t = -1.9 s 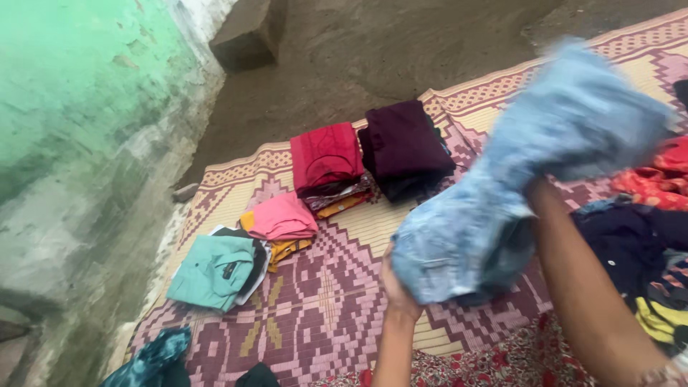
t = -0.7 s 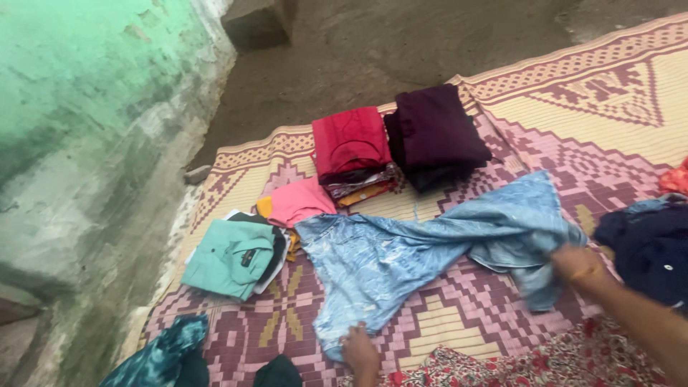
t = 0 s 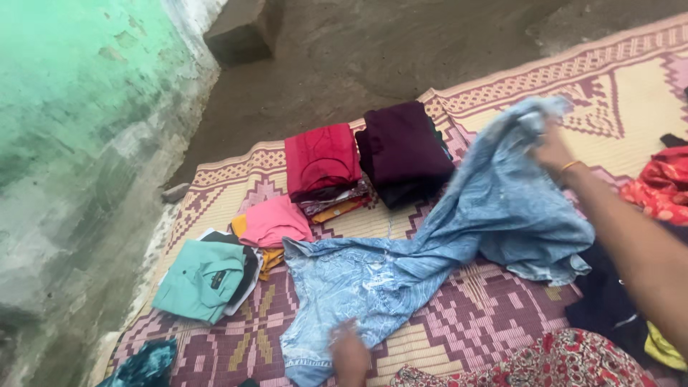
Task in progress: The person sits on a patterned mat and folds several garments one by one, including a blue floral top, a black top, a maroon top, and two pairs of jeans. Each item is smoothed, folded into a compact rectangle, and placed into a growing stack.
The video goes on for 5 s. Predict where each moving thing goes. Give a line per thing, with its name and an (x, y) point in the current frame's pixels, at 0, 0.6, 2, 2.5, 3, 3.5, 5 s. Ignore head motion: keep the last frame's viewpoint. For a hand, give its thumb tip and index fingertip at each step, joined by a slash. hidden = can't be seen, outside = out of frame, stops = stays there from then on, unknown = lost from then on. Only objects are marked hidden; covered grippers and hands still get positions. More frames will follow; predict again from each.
light blue denim dress: (430, 249) (429, 239) (434, 252) (417, 246) (425, 251) (434, 251) (440, 126)
left hand: (362, 341)/(354, 317) (366, 321)/(367, 311) (386, 301)/(384, 293) (370, 273)/(367, 269) (390, 331)/(357, 303) (366, 350)/(343, 310) (271, 222)/(263, 212)
right hand: (528, 154)/(536, 116) (535, 267)/(549, 241) (521, 242)/(537, 235) (539, 159)/(553, 164) (521, 219)/(537, 201) (554, 192)/(567, 201) (684, 62)/(643, 47)

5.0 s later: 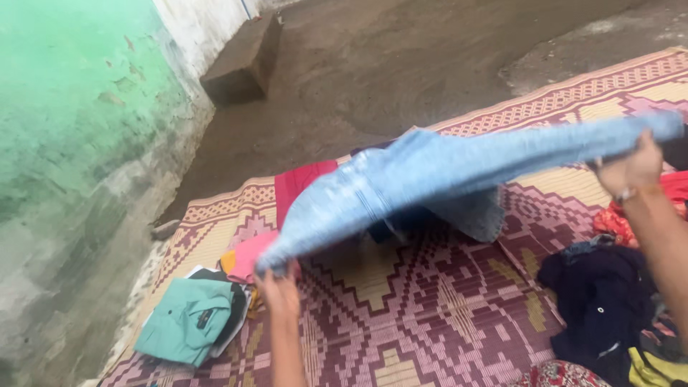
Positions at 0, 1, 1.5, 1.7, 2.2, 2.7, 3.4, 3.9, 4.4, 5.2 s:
light blue denim dress: (430, 177) (466, 286) (444, 264) (450, 269) (443, 279) (408, 279) (397, 280) (403, 286) (387, 284) (406, 288)
left hand: (265, 268)/(257, 258) (318, 378)/(311, 372) (347, 351)/(337, 334) (344, 370)/(341, 345) outside/(320, 368) (308, 342)/(304, 327) (269, 322)/(279, 323) (262, 341)/(266, 335) (256, 327)/(222, 346) (333, 321)/(325, 306)
right hand: (650, 125)/(612, 109) (661, 265)/(669, 263) (522, 261)/(522, 245) (538, 285)/(531, 261) (532, 312)/(521, 298) (339, 306)/(334, 297) (316, 336)/(297, 331) (401, 250)/(396, 244) (419, 302)/(400, 283) (464, 253)/(465, 254)

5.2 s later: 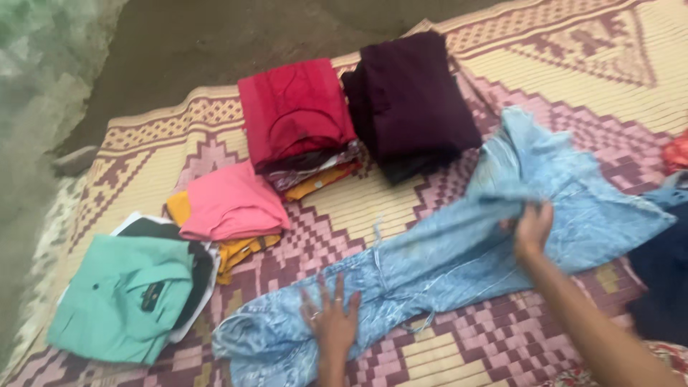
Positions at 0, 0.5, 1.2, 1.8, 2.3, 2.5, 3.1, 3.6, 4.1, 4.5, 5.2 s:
light blue denim dress: (451, 247) (443, 255) (443, 261) (437, 265) (441, 266) (435, 269) (438, 260) (451, 265) (443, 259) stops
left hand: (358, 295)/(341, 274) (346, 294)/(328, 274) (382, 295)/(370, 272) (373, 291)/(365, 271) (371, 291)/(356, 267) (375, 290)/(357, 266) (417, 305)/(403, 274) (409, 250)/(403, 246) (399, 222)/(395, 224) (449, 266)/(447, 245) (498, 277)/(484, 241)
right hand: (526, 200)/(523, 200) (468, 207)/(479, 173) (597, 236)/(638, 231) (570, 191)/(559, 184) (607, 241)/(610, 242) (595, 240)/(591, 224) (583, 248)/(600, 237) (550, 257)/(551, 244) (514, 266)/(507, 249) (495, 279)/(489, 262) (584, 238)/(604, 257)

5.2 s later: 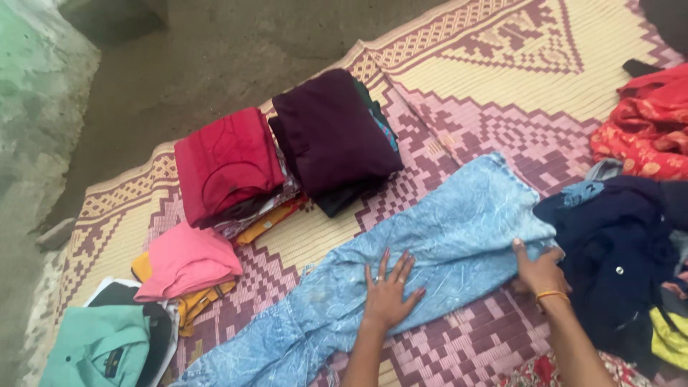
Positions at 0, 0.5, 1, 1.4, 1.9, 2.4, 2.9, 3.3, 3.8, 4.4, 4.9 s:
light blue denim dress: (376, 277) (381, 282) (403, 300) (370, 322) (352, 331) (348, 340) (373, 325) (381, 323) (383, 352) (377, 343) (385, 344)
left hand: (424, 290)/(412, 256) (452, 288)/(437, 257) (428, 280)/(434, 264) (345, 334)/(333, 328) (321, 348)/(308, 328) (335, 355)/(312, 329) (381, 347)/(364, 320) (446, 338)/(431, 309) outside (360, 343)/(346, 317) (349, 354)/(339, 348)
right hand: (509, 238)/(538, 251) (531, 209)/(547, 203) (473, 266)/(468, 241) outside/(357, 386) (329, 348)/(313, 300) (390, 327)/(384, 289) (453, 289)/(477, 265) (401, 301)/(402, 267) (380, 352)/(375, 330) (370, 340)/(365, 306) (381, 343)/(378, 308)

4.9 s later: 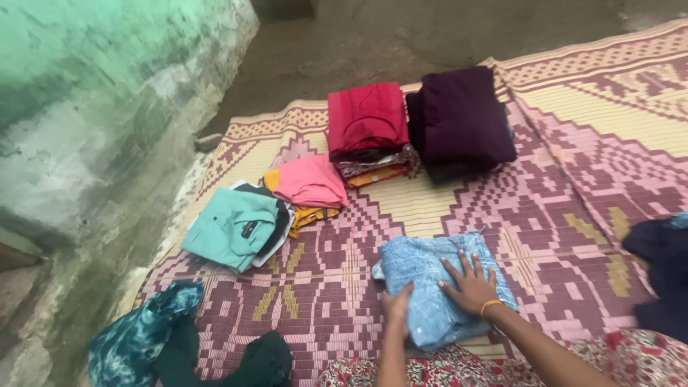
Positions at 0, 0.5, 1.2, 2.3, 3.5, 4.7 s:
light blue denim dress: (443, 288) (445, 255) (437, 273) (436, 271) (447, 276) (433, 279)
left hand: (411, 282)/(398, 282) (453, 275)/(459, 248) (418, 273)/(409, 277) (380, 276)/(391, 285) (438, 339)/(423, 325) (433, 296)/(414, 280)
right hand: (441, 285)/(444, 259) (518, 250)/(511, 244) (490, 253)/(478, 268) (466, 238)/(473, 240) (457, 281)/(457, 258) (459, 280)/(457, 258)

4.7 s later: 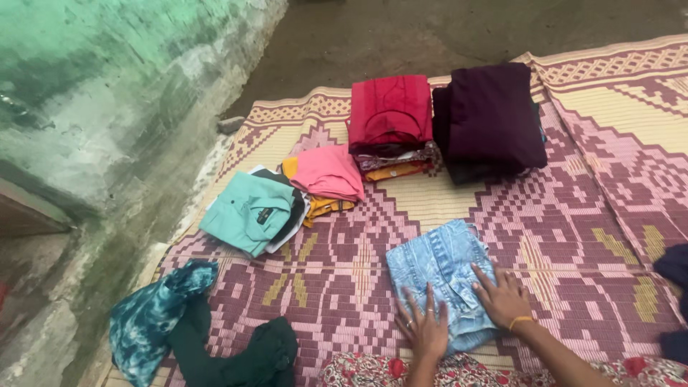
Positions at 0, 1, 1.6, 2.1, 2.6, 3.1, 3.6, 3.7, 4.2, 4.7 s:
light blue denim dress: (446, 285) (316, 224) (257, 194) (256, 198) (256, 198) (256, 198) hidden hidden hidden hidden
left hand: (445, 303)/(426, 283) (296, 239)/(274, 223) (283, 227)/(261, 217) (308, 222)/(282, 203) (446, 210)/(421, 176) outside/(685, 221) outside outside outside outside
right hand: (474, 288)/(473, 265) (336, 219)/(338, 195) (299, 210)/(295, 194) (312, 216)/(305, 192) (452, 202)/(457, 167) outside outside outside outside outside

